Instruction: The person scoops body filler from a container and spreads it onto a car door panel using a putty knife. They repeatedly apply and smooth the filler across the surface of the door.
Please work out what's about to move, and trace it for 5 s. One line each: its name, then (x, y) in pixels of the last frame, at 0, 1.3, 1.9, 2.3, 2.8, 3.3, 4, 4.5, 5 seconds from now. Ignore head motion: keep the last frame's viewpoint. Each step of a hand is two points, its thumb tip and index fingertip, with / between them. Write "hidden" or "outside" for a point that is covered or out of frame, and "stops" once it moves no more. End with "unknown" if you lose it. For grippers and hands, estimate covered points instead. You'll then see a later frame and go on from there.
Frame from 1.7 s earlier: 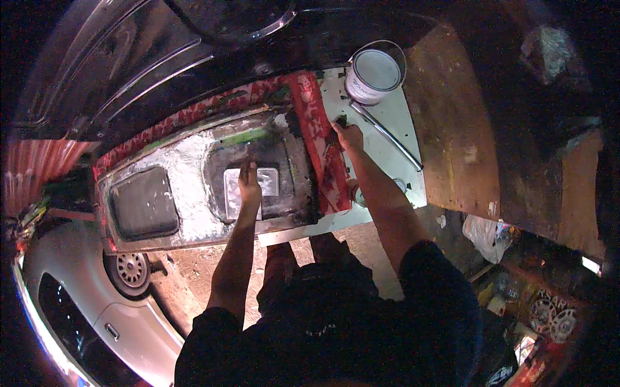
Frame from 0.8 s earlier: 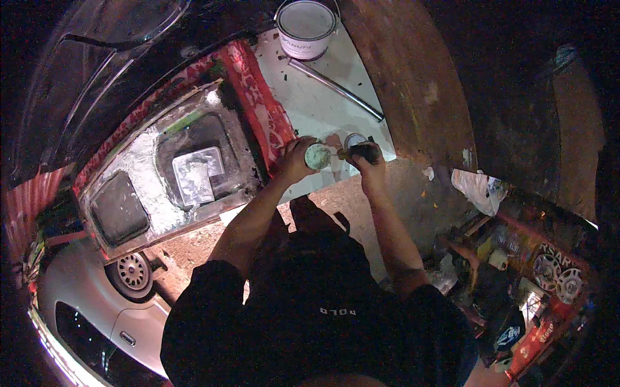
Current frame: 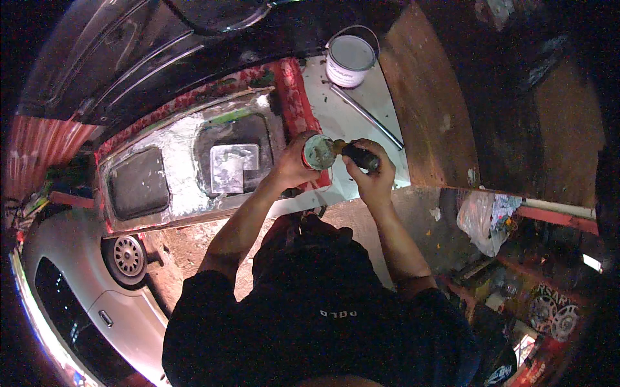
small red tin of pale green filler: (319, 153) (291, 148) (318, 144) (321, 132) (316, 134) (317, 139) (309, 137) (297, 125) (287, 118)
scraping tool with black and yellow handle: (355, 153) (291, 143) (337, 136) (355, 129) (347, 129) (319, 140) (328, 131) (312, 133) (305, 124)
left hand: (319, 174)/(315, 138) (285, 175)/(282, 128) (318, 169)/(304, 122) (325, 160)/(308, 113) (319, 162)/(304, 113) (315, 166)/(308, 117) (314, 163)/(301, 118) (315, 143)/(284, 106) (308, 135)/(272, 97)
right hand: (345, 161)/(358, 145) (282, 148)/(287, 129) (318, 138)/(334, 129) (331, 131)/(345, 125) (336, 140)/(336, 122) (342, 138)/(331, 127) (336, 151)/(336, 130) (313, 150)/(319, 128) (307, 139)/(309, 114)

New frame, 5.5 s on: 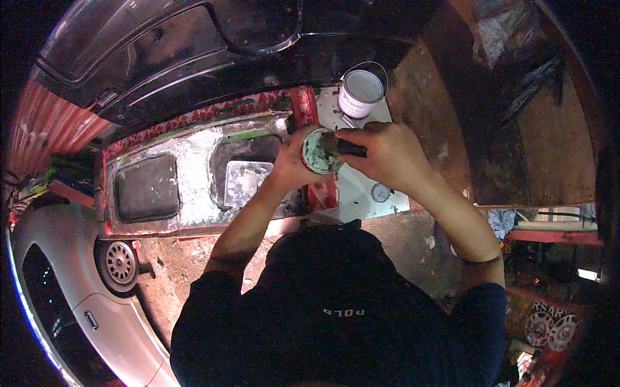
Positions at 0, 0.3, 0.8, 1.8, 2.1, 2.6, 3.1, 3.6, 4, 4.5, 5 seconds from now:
small red tin of pale green filler: (321, 151) (316, 148) (321, 162) (328, 165) (327, 162) (329, 171) (322, 162) (320, 153) (318, 159) (328, 162) (328, 160)
scraping tool with black and yellow handle: (346, 147) (356, 147) (343, 151) (361, 171) (345, 168) (353, 172) (336, 166) (337, 155) (343, 156) (371, 162) (375, 156)
left hand: (331, 173)/(319, 127) (328, 167)/(310, 124) (329, 188)/(323, 140) (332, 185)/(326, 144) (335, 184)/(329, 140) (334, 192)/(326, 148) (336, 187)/(324, 145) (333, 174)/(314, 134) (334, 176)/(313, 139) (336, 184)/(322, 140) (339, 182)/(322, 138)
right hand: (348, 159)/(344, 136) (358, 161)/(358, 137) (343, 165)/(342, 145) (364, 184)/(358, 164) (346, 178)/(345, 162) (358, 179)/(355, 168) (344, 181)/(342, 165) (340, 166)/(340, 148) (336, 167)/(339, 148) (368, 176)/(372, 149) (369, 168)/(373, 150)

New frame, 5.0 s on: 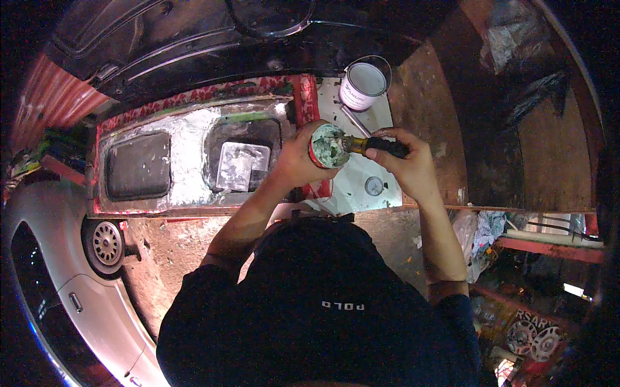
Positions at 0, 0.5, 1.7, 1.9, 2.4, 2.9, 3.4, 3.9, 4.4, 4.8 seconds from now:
small red tin of pale green filler: (328, 146) (318, 134) (325, 135) (324, 137) (330, 142) (331, 153) (330, 156) (321, 140) (329, 143) (328, 142)
scraping tool with black and yellow handle: (377, 145) (383, 145) (382, 139) (384, 138) (384, 142) (360, 154) (359, 159) (383, 150) (364, 153) (371, 148)
left hand: (338, 169)/(324, 124) (335, 156)/(318, 118) (340, 159)/(326, 120) (340, 161)/(327, 122) (339, 168)/(327, 121) (334, 180)/(343, 134) (330, 181)/(342, 136) (326, 164)/(321, 118) (331, 167)/(327, 118) (336, 167)/(327, 120)
right hand: (370, 156)/(375, 139) (382, 157)/(384, 133) (395, 156)/(385, 145) (399, 156)/(387, 147) (385, 157)/(387, 130) (360, 169)/(355, 141) (361, 175)/(352, 148) (385, 169)/(383, 139) (360, 172)/(358, 146) (364, 163)/(364, 142)

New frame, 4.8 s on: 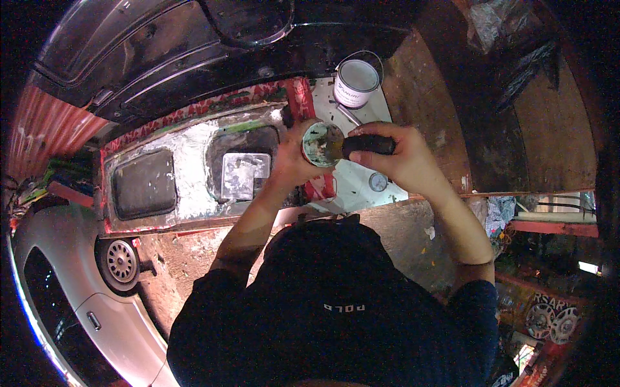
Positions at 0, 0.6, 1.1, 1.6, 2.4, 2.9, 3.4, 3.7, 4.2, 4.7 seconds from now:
small red tin of pale green filler: (322, 144) (325, 141) (325, 136) (334, 131) (348, 129) (357, 147) (346, 160) stops
scraping tool with black and yellow handle: (363, 145) (353, 147) (378, 143) (396, 131) (409, 142) (406, 158) (394, 166) (390, 165) (366, 173) (337, 173)
left hand: (334, 168)/(319, 122) (338, 164)/(324, 123) (340, 154)/(318, 118) (352, 143)/(327, 116) (364, 142)/(341, 119) (364, 160)/(349, 137) (353, 173)/(341, 153) (342, 171)/(331, 151) (353, 161)/(352, 160) (327, 173)/(328, 170)
right hand: (357, 162)/(356, 141) (346, 161)/(348, 143) (383, 141)/(384, 139) (406, 124)/(406, 129) (424, 137)/(417, 144) (419, 156)/(408, 161) (404, 163)/(392, 166) (400, 163)/(386, 166) (374, 168)/(364, 174) (347, 169)/(338, 177)

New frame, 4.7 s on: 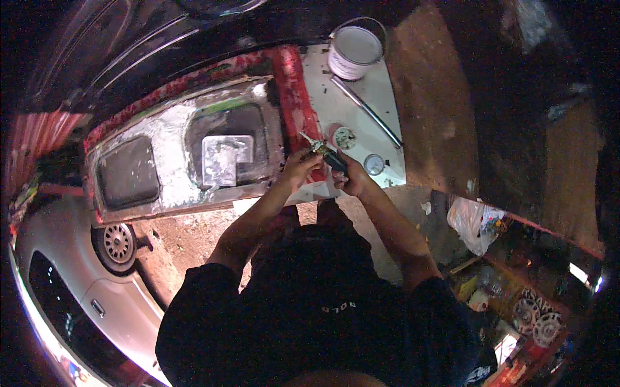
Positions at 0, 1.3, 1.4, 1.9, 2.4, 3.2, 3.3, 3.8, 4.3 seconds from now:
scraping tool with black and yellow handle: (328, 156) (220, 172) (219, 164) (314, 150) (329, 149) (329, 153) (329, 153) stops
small white plastic spreader: hidden (244, 145) (256, 138) (351, 148) (366, 135) (362, 133) (363, 133) (365, 127) (360, 128)
left hand: (317, 156)/(319, 151) (212, 162)/(218, 161) (215, 157)/(222, 156) (317, 140)/(322, 148) (330, 139)/(331, 148) (327, 144)/(332, 153) (328, 144)/(332, 153) (328, 138)/(331, 147) (332, 137)/(336, 147)
right hand: (341, 151)/(330, 160) (249, 148)/(253, 138) (258, 143)/(260, 133) (348, 155)/(355, 149) (363, 135)/(370, 131) (368, 134)/(370, 130) (368, 133)/(371, 129) (369, 127)/(371, 124) (367, 127)/(370, 121)

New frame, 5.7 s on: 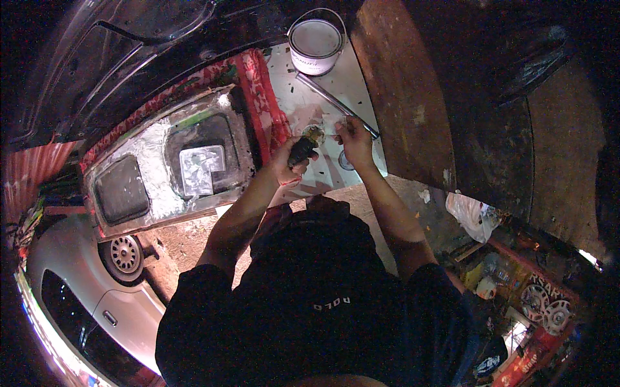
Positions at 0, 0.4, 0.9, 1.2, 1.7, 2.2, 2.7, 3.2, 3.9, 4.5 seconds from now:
scraping tool with black and yellow handle: (303, 148) (305, 147) (310, 135) (311, 130) (311, 129) (311, 129) (309, 129) (309, 128) (310, 130) (307, 141)
small white plastic spreader: (333, 125) (331, 125) (335, 124) (340, 125) (340, 124) (340, 122) (338, 121) (338, 121) (337, 123) (346, 107)
left hand: (297, 135)/(313, 142) (304, 135)/(311, 144) (316, 137)/(312, 133) (319, 134)/(312, 131) (321, 134)/(309, 129) (321, 137)/(306, 128) (312, 136)/(303, 123) (314, 137)/(305, 126) (313, 145)/(301, 124) (308, 157)/(298, 132)
right hand: (336, 126)/(340, 120) (336, 126)/(339, 122) (338, 123)/(341, 121) (339, 121)/(340, 120) (337, 121)/(340, 120) (337, 121)/(338, 118) (335, 120)/(336, 117) (335, 119)/(337, 118) (334, 122)/(336, 121) (353, 108)/(357, 100)

